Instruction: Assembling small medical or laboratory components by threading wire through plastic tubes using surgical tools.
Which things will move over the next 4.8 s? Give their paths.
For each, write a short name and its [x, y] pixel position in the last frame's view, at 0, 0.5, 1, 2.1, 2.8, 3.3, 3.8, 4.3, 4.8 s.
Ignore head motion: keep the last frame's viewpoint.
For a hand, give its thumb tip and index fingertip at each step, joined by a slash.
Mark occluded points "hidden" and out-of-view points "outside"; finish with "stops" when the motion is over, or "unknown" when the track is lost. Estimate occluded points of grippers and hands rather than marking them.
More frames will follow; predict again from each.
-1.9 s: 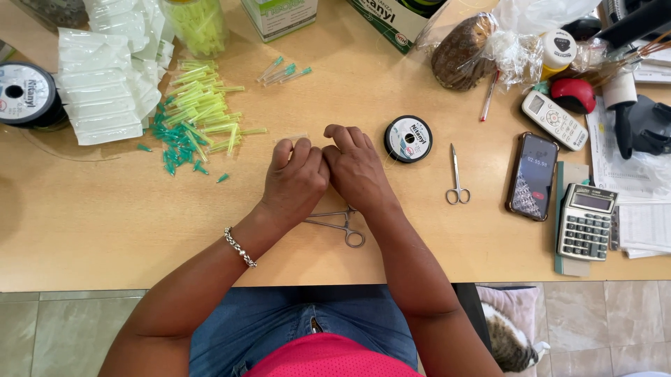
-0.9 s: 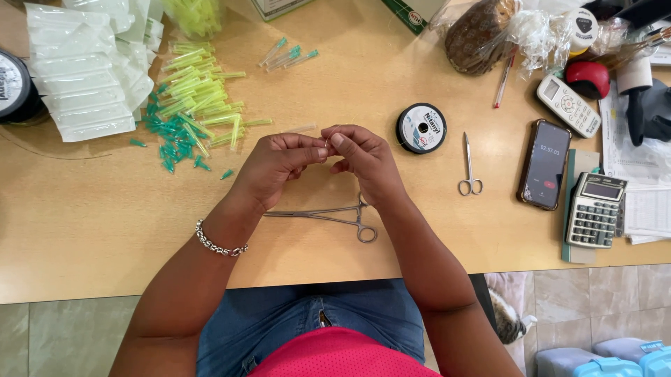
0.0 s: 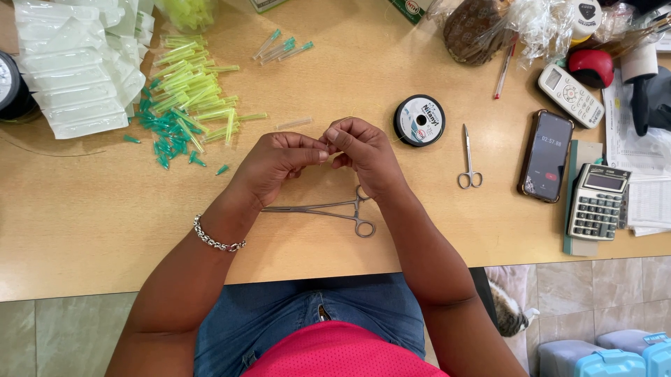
thin metal needle: [330, 156] [330, 157] [330, 158] [327, 154] [328, 156] [327, 156] [325, 157] [327, 141] [323, 139]
left hand: [326, 158]/[326, 149] [327, 158]/[326, 149] [326, 159]/[325, 152] [324, 157]/[323, 151] [326, 157]/[325, 150] [325, 156]/[325, 150] [327, 156]/[325, 150] [322, 140]/[321, 135] [318, 135]/[315, 134]
right hand: [329, 131]/[330, 136] [332, 131]/[331, 136] [331, 132]/[331, 140] [330, 133]/[325, 137] [328, 132]/[330, 138] [327, 135]/[329, 139] [330, 134]/[329, 137] [461, 172]/[466, 167] [466, 182]/[474, 177]

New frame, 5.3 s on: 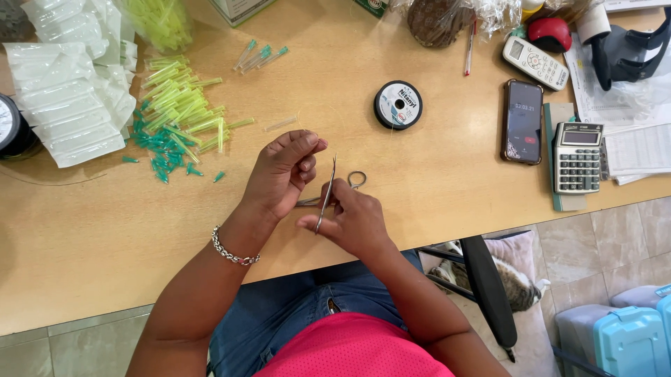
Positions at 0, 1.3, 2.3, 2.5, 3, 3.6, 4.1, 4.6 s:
small steel scissors: [327, 195] [452, 148] [445, 150] stops
thin metal needle: [320, 140] [316, 136] [322, 141] [312, 136] [314, 147] [321, 150] [325, 145] [324, 153]
left hand: [315, 135]/[314, 137] [310, 132]/[310, 134] [317, 139]/[316, 139] [310, 135]/[308, 134] [313, 138]/[311, 137] [319, 141]/[318, 141] [324, 146]/[322, 148] [325, 149]/[322, 151]
right hand: [302, 223]/[328, 203] [426, 177]/[471, 146] [395, 151]/[397, 139] [323, 124]/[319, 121] [315, 120]/[306, 126] [314, 134]/[315, 127] [313, 133]/[313, 130] [313, 136]/[316, 137]

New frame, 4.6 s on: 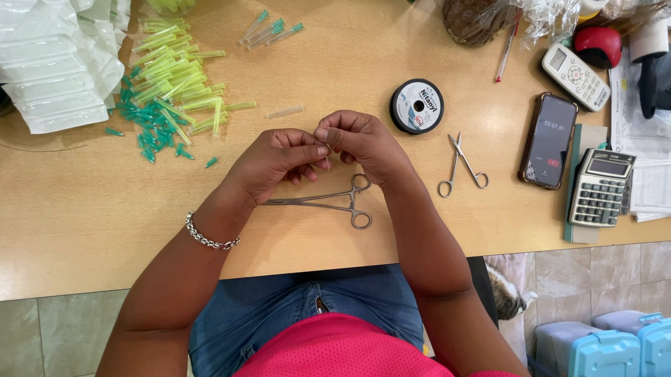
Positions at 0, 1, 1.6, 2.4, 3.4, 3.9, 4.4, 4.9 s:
long steel forceps: [318, 201] [318, 201] [318, 201] [318, 201] [318, 201] [325, 213] [316, 203] [294, 136]
thin metal needle: [328, 154] [327, 152] [327, 151] [320, 145] [305, 125] [293, 117] [272, 99] [271, 93]
left hand: [329, 150]/[326, 151] [328, 154]/[327, 152] [328, 155]/[328, 152] [320, 147]/[319, 145] [303, 127]/[304, 123] [290, 116]/[293, 113] [269, 99]/[272, 96] [265, 95]/[267, 91]
right hand: [319, 134]/[321, 134] [321, 133]/[324, 136] [321, 133]/[324, 136] [319, 142]/[322, 136] [367, 225]/[360, 193] [375, 228]/[356, 194] [336, 262]/[338, 214] [331, 192]/[296, 186]

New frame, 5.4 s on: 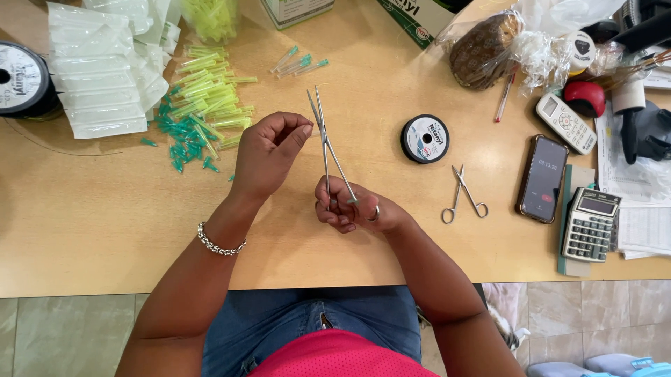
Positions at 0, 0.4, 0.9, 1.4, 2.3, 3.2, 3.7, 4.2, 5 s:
long steel forceps: [328, 150] [329, 150] [330, 150] [329, 150] [330, 151] [326, 159] [321, 164] [333, 152] [330, 154]
thin metal needle: [312, 124] [318, 131] [318, 132] [319, 133] [319, 130] [305, 117] [292, 110] [313, 128] [318, 134]
clear nylon thread: hidden hidden hidden hidden hidden hidden hidden [346, 143] [358, 158]
left hand: [308, 127]/[311, 128] [315, 132]/[314, 131] [316, 134]/[314, 132] [316, 137]/[318, 135] [313, 134]/[316, 130] [299, 123]/[304, 120] [293, 118]/[293, 113] [311, 134]/[313, 131] [318, 138]/[318, 136]
right hand: [382, 202]/[322, 204] [387, 201]/[326, 205] [390, 201]/[328, 207] [393, 199]/[331, 208] [344, 207]/[346, 217] [371, 218]/[323, 220] [367, 223]/[328, 224] [394, 197]/[333, 215] [388, 192]/[336, 217]

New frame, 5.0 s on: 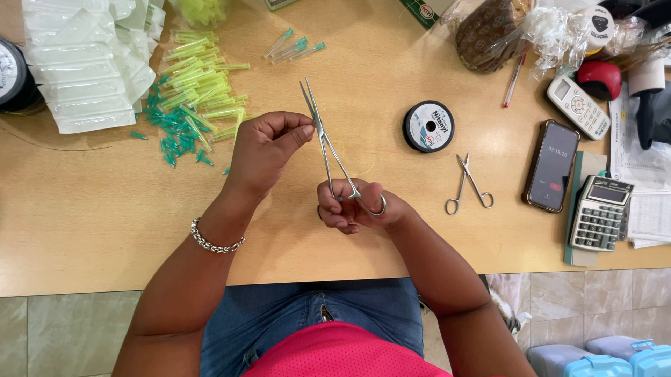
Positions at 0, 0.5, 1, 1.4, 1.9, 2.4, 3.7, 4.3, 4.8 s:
long steel forceps: [327, 143] [326, 143] [329, 142] [329, 141] [331, 142] [332, 197] [336, 179] stops
thin metal needle: [313, 123] [311, 120] [314, 122] [314, 123] [315, 123] [273, 96] [331, 151] [326, 154] [302, 112]
clear nylon thread: [356, 147] hidden hidden hidden hidden hidden [339, 141] [330, 147] [311, 139]
left hand: [314, 127]/[314, 124] [310, 124]/[310, 121] [312, 126]/[314, 122] [311, 125]/[314, 121] [313, 128]/[315, 121] [272, 106]/[276, 87] [326, 158]/[331, 152] [323, 155]/[328, 147] [302, 121]/[304, 108]
right hand: [388, 184]/[334, 209] [365, 186]/[343, 205] [379, 181]/[337, 210] [376, 184]/[340, 209] [386, 183]/[338, 209] [360, 249]/[370, 210] [343, 132]/[345, 134] [334, 138]/[337, 138] [316, 154]/[320, 149]

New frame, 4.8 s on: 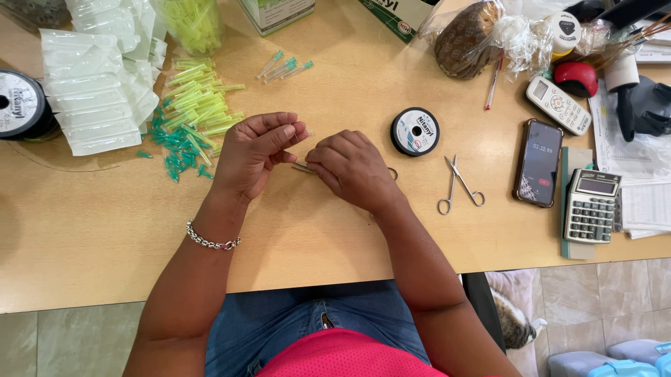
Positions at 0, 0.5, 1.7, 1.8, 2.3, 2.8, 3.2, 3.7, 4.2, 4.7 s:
thin metal needle: [295, 125] [320, 167] [317, 157] [298, 128] [300, 128] [316, 152] [313, 140] [315, 134] [315, 139] [319, 167]
clear nylon thread: [304, 149] [325, 153] [322, 146] [309, 147] [310, 145] [321, 145] [321, 141] [316, 143] [315, 149] [317, 160]
left hand: [295, 133]/[296, 121] [316, 172]/[322, 155] [312, 159]/[317, 140] [302, 140]/[304, 121] [306, 142]/[308, 121] [315, 162]/[320, 144] [310, 149]/[312, 131] [315, 144]/[316, 133] [315, 148]/[315, 137] [323, 173]/[311, 141]
right hand: [309, 161]/[312, 157] [329, 146]/[327, 145] [331, 146]/[326, 145] [323, 155]/[318, 155] [323, 157]/[319, 155] [329, 145]/[326, 145] [331, 142]/[327, 146] [325, 149]/[321, 153] [321, 157]/[319, 157] [317, 170]/[313, 129]

